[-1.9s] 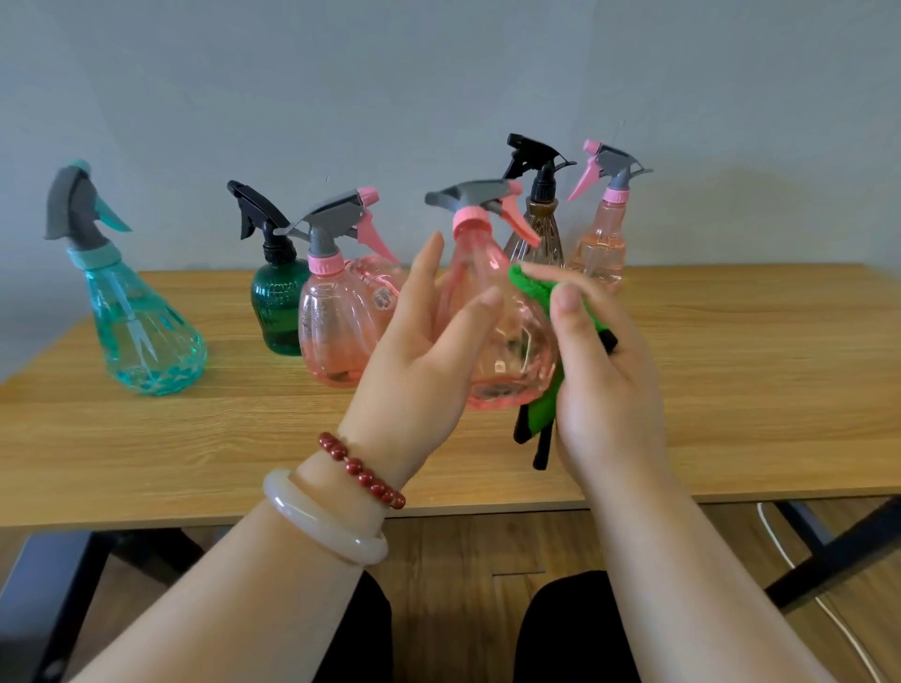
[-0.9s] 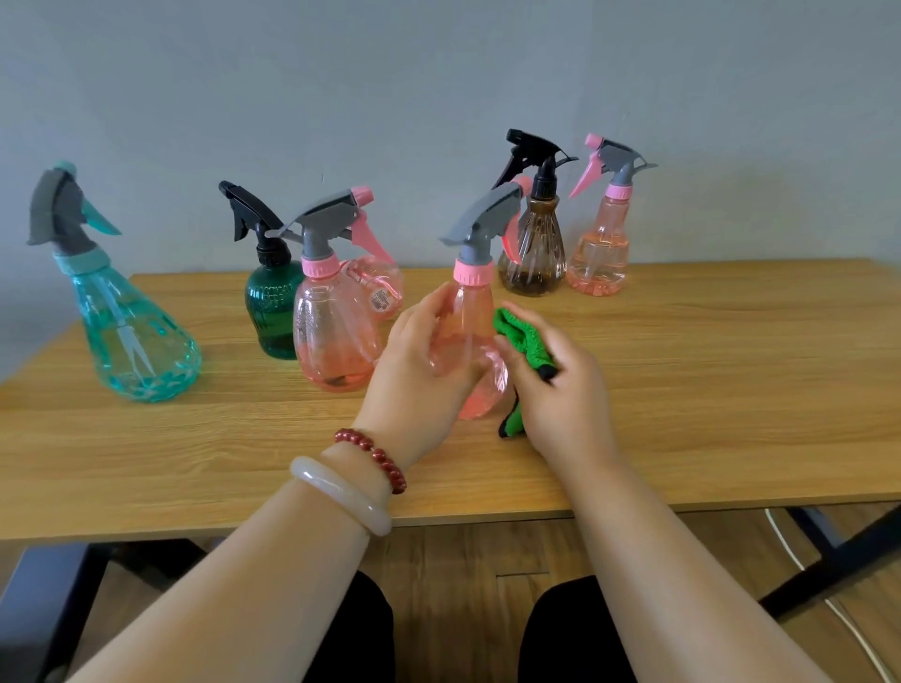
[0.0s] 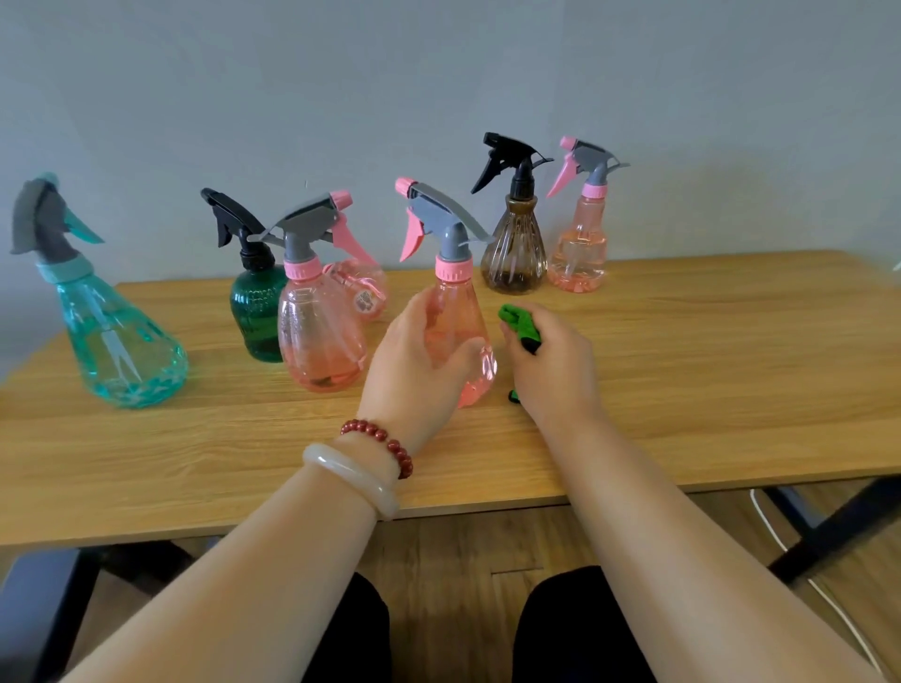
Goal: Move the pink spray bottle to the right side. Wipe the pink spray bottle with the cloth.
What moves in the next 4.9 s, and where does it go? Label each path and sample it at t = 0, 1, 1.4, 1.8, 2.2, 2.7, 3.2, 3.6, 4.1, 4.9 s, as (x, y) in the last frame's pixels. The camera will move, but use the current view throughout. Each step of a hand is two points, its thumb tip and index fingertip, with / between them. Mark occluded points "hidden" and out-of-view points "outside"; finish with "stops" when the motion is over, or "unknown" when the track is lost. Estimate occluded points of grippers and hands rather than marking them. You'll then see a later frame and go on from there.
slim conical pink spray bottle: (456, 313) (448, 288) (451, 262) (459, 240) (454, 230) (448, 224) stops
rounded pink spray bottle: (315, 303) (315, 303) (315, 303) (315, 303) (315, 303) (315, 303) (315, 303) (315, 303) (315, 303) (348, 302)
green cloth with black trim: (521, 330) (514, 300) (508, 300) (505, 305) (505, 308) (502, 308) (502, 310) (501, 310) (490, 328) (476, 337)
left hand: (480, 335)/(440, 285) (458, 291)/(462, 183) (457, 255)/(457, 165) (466, 232)/(461, 144) (457, 220)/(452, 140) (458, 231)/(462, 139) (471, 229)/(474, 136) (478, 263)/(466, 196) (407, 319)/(413, 270) (363, 339)/(328, 265)
right hand: (506, 327)/(504, 302) (493, 297)/(504, 274) (487, 293)/(501, 286) (485, 294)/(502, 275) (489, 295)/(500, 279) (483, 296)/(492, 281) (484, 297)/(494, 280) (483, 299)/(491, 293) (469, 323)/(478, 317) (463, 321)/(469, 324)

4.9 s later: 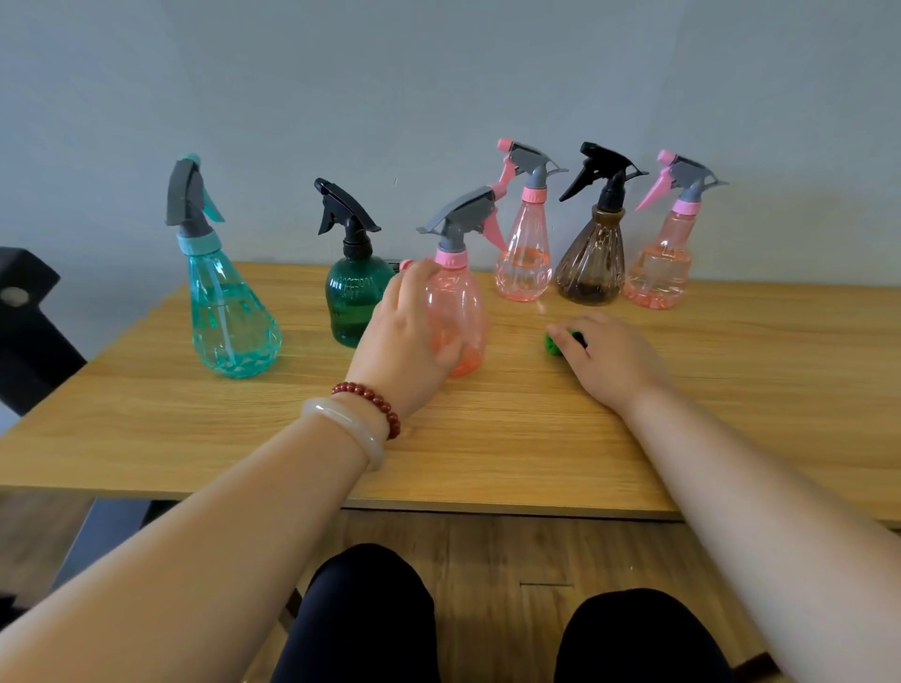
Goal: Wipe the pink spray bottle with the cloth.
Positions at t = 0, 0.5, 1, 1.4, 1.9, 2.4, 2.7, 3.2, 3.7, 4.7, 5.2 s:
rounded pink spray bottle: (455, 296) (497, 294) (518, 296) (528, 298) (526, 295) (525, 296) (526, 298) (524, 298) stops
green cloth with black trim: (559, 342) (575, 322) (633, 241) (560, 201) (604, 249) (574, 229) (596, 200) (576, 287) (566, 219) (583, 298) (560, 296)
left hand: (460, 334)/(435, 259) (515, 319)/(469, 252) (551, 211)/(507, 149) (536, 216)/(554, 197) (529, 213)/(548, 194) (529, 214)/(546, 192) (530, 213)/(548, 193) (530, 214)/(545, 193) (530, 214)/(543, 193) (521, 213)/(541, 195) (551, 198)/(566, 222)
right hand: (551, 325)/(550, 329) (580, 310)/(575, 311) (671, 202)/(646, 197) (574, 179)/(555, 174) (640, 203)/(619, 194) (593, 214)/(587, 183) (615, 190)/(619, 153) (590, 274)/(607, 230) (572, 231)/(596, 176) (609, 271)/(607, 234) (578, 247)/(560, 225)

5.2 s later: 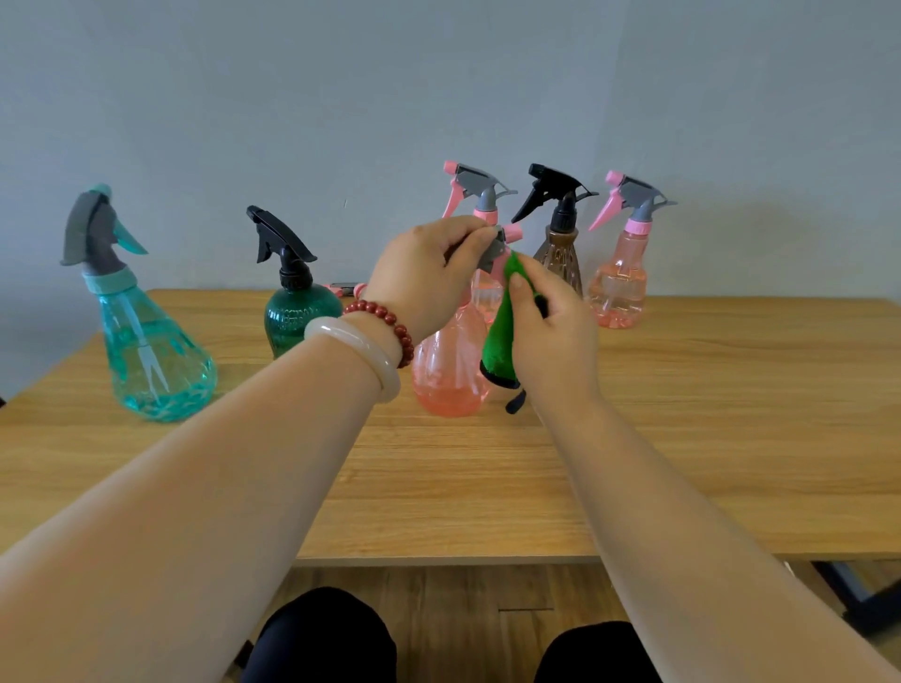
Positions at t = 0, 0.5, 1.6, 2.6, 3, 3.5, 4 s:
green cloth with black trim: (503, 327) (503, 320) (500, 315) (502, 322) (517, 355) (533, 298) (478, 255)
left hand: (484, 227)/(502, 251) (483, 227)/(498, 252) (479, 226)/(498, 246) (480, 227)/(502, 242) (482, 229)/(505, 240) (463, 290)/(426, 242) (463, 299)/(467, 279)
right hand: (517, 277)/(500, 253) (504, 265)/(499, 247) (494, 249)/(498, 246) (490, 270)/(496, 286) (514, 299)/(508, 300) (528, 262)/(544, 249) (493, 266)/(487, 251)

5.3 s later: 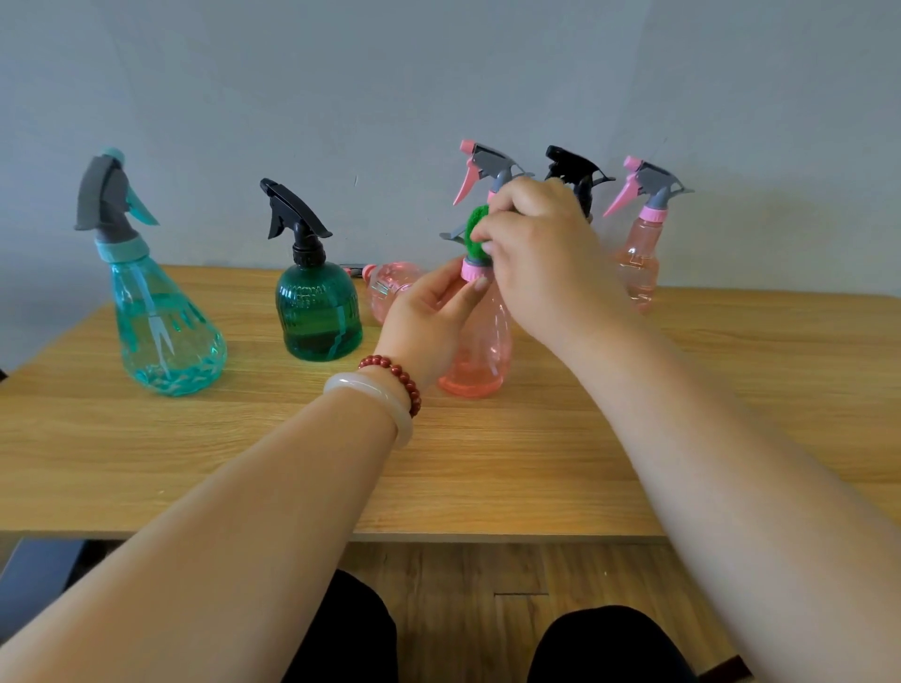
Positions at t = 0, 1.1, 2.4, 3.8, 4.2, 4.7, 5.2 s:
rounded pink spray bottle: (480, 315) (478, 313) (480, 319) (499, 326) (495, 325) (504, 322) (492, 322)
green cloth with black trim: (477, 232) (492, 250) (474, 244) (516, 237) (508, 239) (516, 234) (499, 254)
left hand: (483, 275)/(489, 260) (481, 277)/(487, 261) (502, 289)/(470, 278) (525, 340)/(499, 297) (526, 338)/(491, 290) (515, 334)/(488, 284) (511, 341)/(484, 287)
right hand: (500, 238)/(496, 240) (507, 266)/(495, 260) (489, 231)/(469, 237) (530, 249)/(514, 243) (525, 251)/(510, 247) (537, 253)/(525, 235) (511, 275)/(493, 265)

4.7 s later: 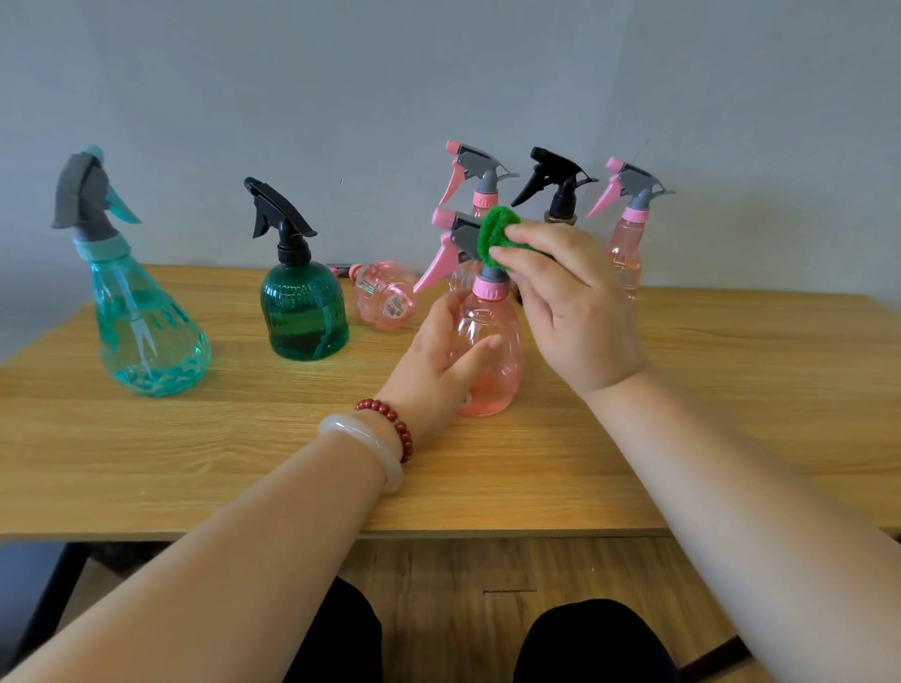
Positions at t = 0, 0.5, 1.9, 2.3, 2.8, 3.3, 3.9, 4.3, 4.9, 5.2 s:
rounded pink spray bottle: (489, 323) (477, 323) (479, 324) (473, 316) (467, 312) (458, 310) (443, 306) (446, 309) (452, 311) (455, 314)
green cloth with black trim: (498, 235) (482, 255) (499, 291) (520, 308) (505, 321) (488, 312) (461, 322) (465, 314) (486, 303) (490, 306)
left hand: (499, 335)/(473, 284) (495, 342)/(468, 288) (494, 343)/(464, 286) (486, 335)/(453, 277) (482, 328)/(453, 273) (480, 319)/(468, 284) (449, 293)/(457, 299) (453, 296)/(462, 295) (459, 294)/(462, 306) (462, 296)/(470, 301)
right hand: (519, 255)/(508, 237) (494, 276)/(476, 266) (505, 302)/(496, 281) (513, 299)/(504, 287) (502, 314)/(496, 302) (488, 315)/(487, 277) (477, 319)/(461, 281) (482, 313)/(465, 276) (497, 309)/(477, 274) (501, 308)/(474, 279)

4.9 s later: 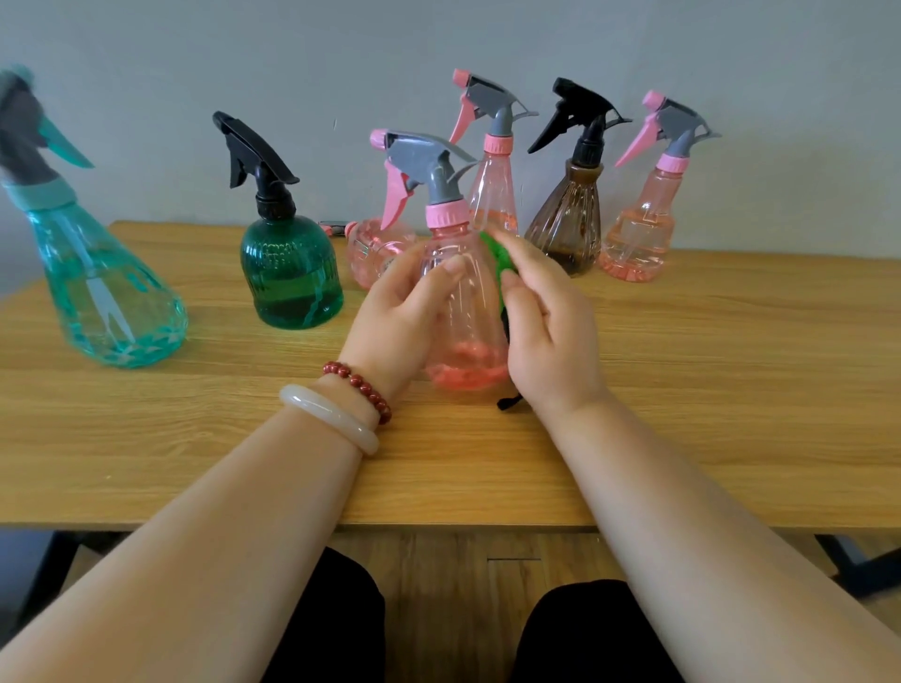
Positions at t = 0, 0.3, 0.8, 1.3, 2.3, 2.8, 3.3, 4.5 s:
rounded pink spray bottle: (458, 270) (462, 274) (460, 255) (470, 266) (454, 254) (456, 255) (468, 263) (457, 248)
green cloth with black trim: (498, 262) (502, 265) (508, 263) (512, 251) (511, 300) (482, 283) (498, 271) (483, 266)
left hand: (466, 250)/(470, 264) (470, 252)/(479, 258) (438, 230)/(460, 240) (491, 256)/(481, 250) (441, 249)/(466, 254) (476, 250)/(471, 249) (481, 274)/(482, 270) (486, 270)/(476, 245)
right hand: (511, 269)/(488, 227) (516, 267)/(485, 232) (498, 269)/(499, 219) (518, 256)/(496, 212) (510, 266)/(475, 234) (485, 278)/(475, 223) (516, 274)/(501, 215) (488, 273)/(475, 217)

